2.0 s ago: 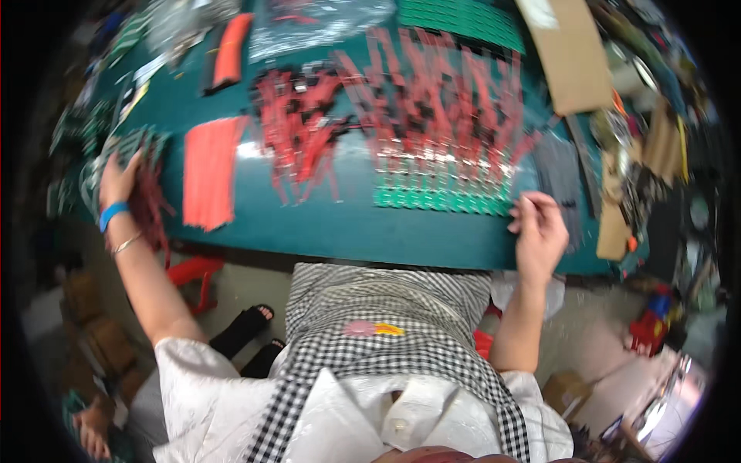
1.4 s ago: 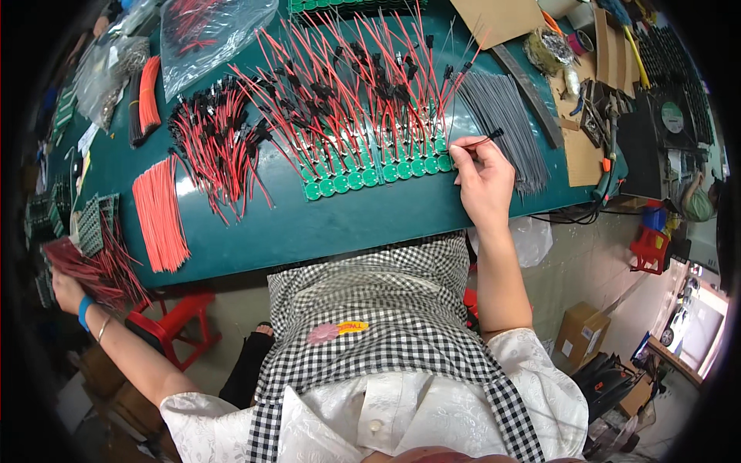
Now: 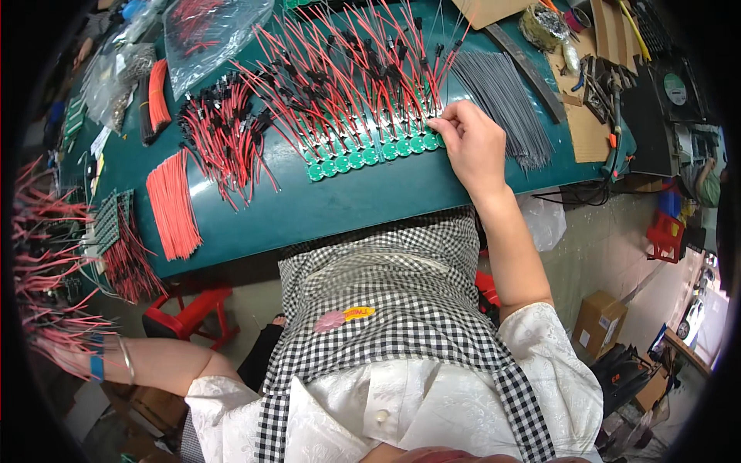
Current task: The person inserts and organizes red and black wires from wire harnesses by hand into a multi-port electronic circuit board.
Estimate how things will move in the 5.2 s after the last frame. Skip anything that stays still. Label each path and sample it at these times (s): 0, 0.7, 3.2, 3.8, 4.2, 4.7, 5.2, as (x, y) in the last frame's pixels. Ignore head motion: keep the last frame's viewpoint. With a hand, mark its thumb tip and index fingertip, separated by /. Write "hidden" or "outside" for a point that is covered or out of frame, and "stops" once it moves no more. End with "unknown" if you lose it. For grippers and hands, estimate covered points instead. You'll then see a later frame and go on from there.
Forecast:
green circuit board panel with red and black wires: (46, 260) (443, 49) hidden hidden hidden hidden hidden
left hand: (57, 340)/(47, 341) (265, 11)/outside (314, 208)/(277, 187) (243, 232)/(204, 227) (205, 196)/(176, 194) (196, 208)/(189, 210) (176, 219)/(179, 222)
right hand: (429, 120)/(446, 119) (607, 97)/(554, 71) (592, 6)/outside outside (183, 336)/(170, 378) (313, 195)/(286, 196) (454, 181)/(446, 173)

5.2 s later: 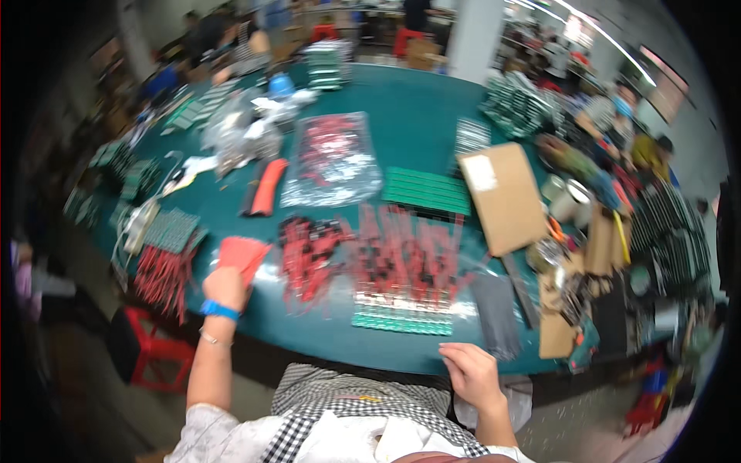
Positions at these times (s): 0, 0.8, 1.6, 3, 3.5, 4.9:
small bunch of red wires: hidden (246, 261) (373, 313) (349, 316) (348, 316) (387, 318)
small bunch of black wires: hidden hidden hidden hidden (517, 311) (539, 316)
left hand: (235, 278)/(235, 282) (230, 267)/(230, 271) (364, 331)/(367, 325) (358, 338)/(359, 339) (354, 337)/(356, 338) (367, 339)/(369, 332)
right hand: (449, 358)/(447, 351) (459, 360)/(459, 354) (459, 358)/(459, 348) (526, 327)/(530, 321) (513, 320)/(519, 317) (541, 317)/(543, 312)

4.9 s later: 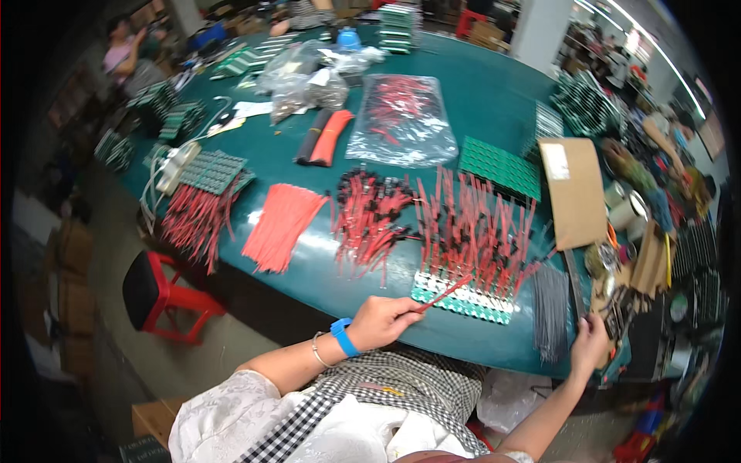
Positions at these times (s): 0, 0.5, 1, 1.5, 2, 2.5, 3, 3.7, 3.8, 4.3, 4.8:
small bunch of red wires: (442, 295) (442, 296) (401, 302) (393, 243) (398, 254) (404, 258) (405, 260) (419, 247) (416, 246) (410, 250) (409, 263)
small bunch of black wires: (582, 318) (562, 327) (562, 326) (498, 299) (477, 284) (476, 281) (473, 277) (451, 257) (454, 282) (484, 282) (485, 282)
left hand: (418, 315)/(421, 309) (424, 317)/(426, 310) (404, 306)/(408, 301) (405, 292)/(405, 287) (415, 292)/(410, 290) (419, 295)/(418, 290) (419, 296)/(419, 291) (417, 296)/(418, 287) (417, 295)/(418, 284) (428, 298)/(426, 295) (429, 299)/(427, 294)
right hand: (585, 320)/(587, 316) (552, 328)/(551, 324) (534, 330)/(534, 329) (456, 314)/(460, 309) (436, 302)/(439, 297) (438, 299)/(441, 298) (439, 297)/(442, 296) (435, 297)/(441, 283) (441, 297)/(447, 285) (448, 301)/(450, 298) (448, 300)/(451, 298)

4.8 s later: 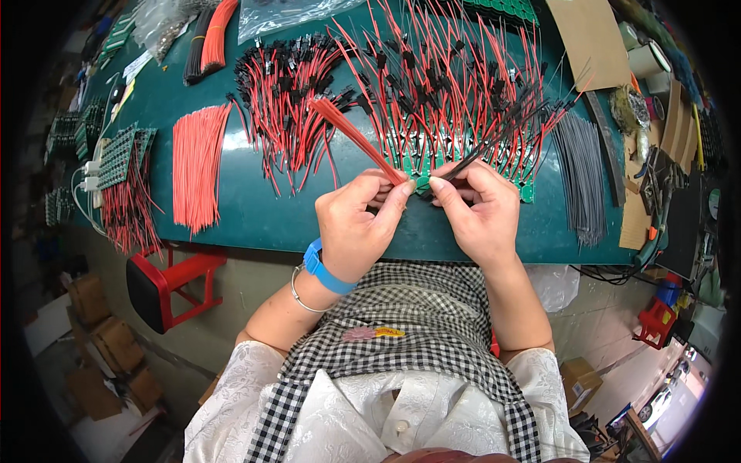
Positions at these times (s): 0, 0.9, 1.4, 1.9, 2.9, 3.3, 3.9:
small bunch of red wires: (361, 141) (375, 142) (370, 125) (380, 135) (373, 143) (375, 140) (410, 119)
small bunch of black wires: (486, 145) (482, 141) (463, 138) (514, 143) (500, 146) (472, 161) (531, 153)
left hand: (408, 185)/(403, 178) (411, 186)/(407, 177) (400, 186)/(397, 166) (424, 192)/(419, 183) (425, 187)/(420, 179) stops
right hand: (437, 180)/(440, 176) (435, 180)/(442, 181) (428, 180)/(433, 173) (455, 180)/(458, 176) (447, 181)/(452, 177) (454, 180)/(456, 157) (469, 184)/(473, 181)

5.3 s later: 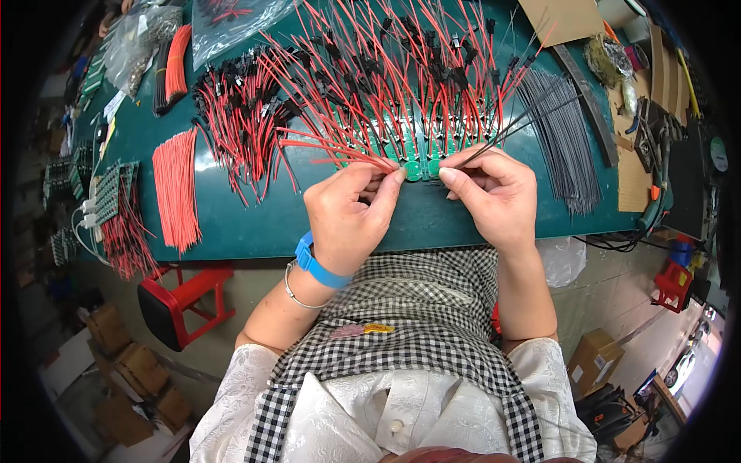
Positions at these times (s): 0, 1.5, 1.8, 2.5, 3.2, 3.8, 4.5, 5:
small bunch of red wires: (344, 152) (363, 159) (363, 168) (363, 164) (399, 143) (393, 138) (397, 148) (421, 117)
small bunch of black wires: (509, 130) (523, 137) (526, 141) (528, 137) (525, 128) (458, 136) (526, 112) (522, 106)
left hand: (400, 173)/(392, 170) (412, 172)/(408, 167) (408, 170)/(405, 163) (409, 169)/(409, 161) (406, 169)/(404, 144) (435, 168)/(430, 165) (435, 168)/(432, 164) (431, 168)/(429, 147)
right hand: (445, 171)/(445, 165) (455, 170)/(458, 164) (458, 174)/(459, 166) (461, 169)/(462, 162) (462, 157)/(466, 152) (455, 159)/(453, 138) (471, 159)/(475, 150) (471, 156)/(478, 154)

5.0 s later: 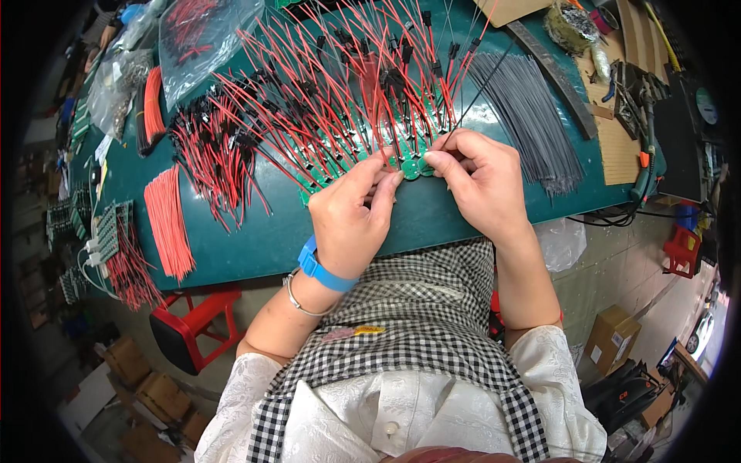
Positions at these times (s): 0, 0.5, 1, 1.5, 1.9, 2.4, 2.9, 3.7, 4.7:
small bunch of red wires: (376, 125) (390, 145) (401, 162) (411, 167) (389, 147) (375, 162) (376, 168) (385, 187) (349, 155)
small bunch of black wires: hidden hidden hidden hidden (552, 123) (527, 129) (524, 145) (566, 149) (532, 117)
left hand: (394, 174)/(388, 154) (414, 180)/(410, 172) (413, 178)/(413, 173) (428, 184)/(426, 177) (408, 163)/(405, 160) (410, 172)/(409, 166) stops
right hand: (432, 156)/(440, 151) (422, 156)/(432, 154) (511, 137)/(520, 127) (534, 140)/(539, 135) (558, 134)/(556, 125) (484, 158)/(486, 161) (481, 159)/(486, 159) (494, 163)/(499, 159) (476, 138)/(482, 138)

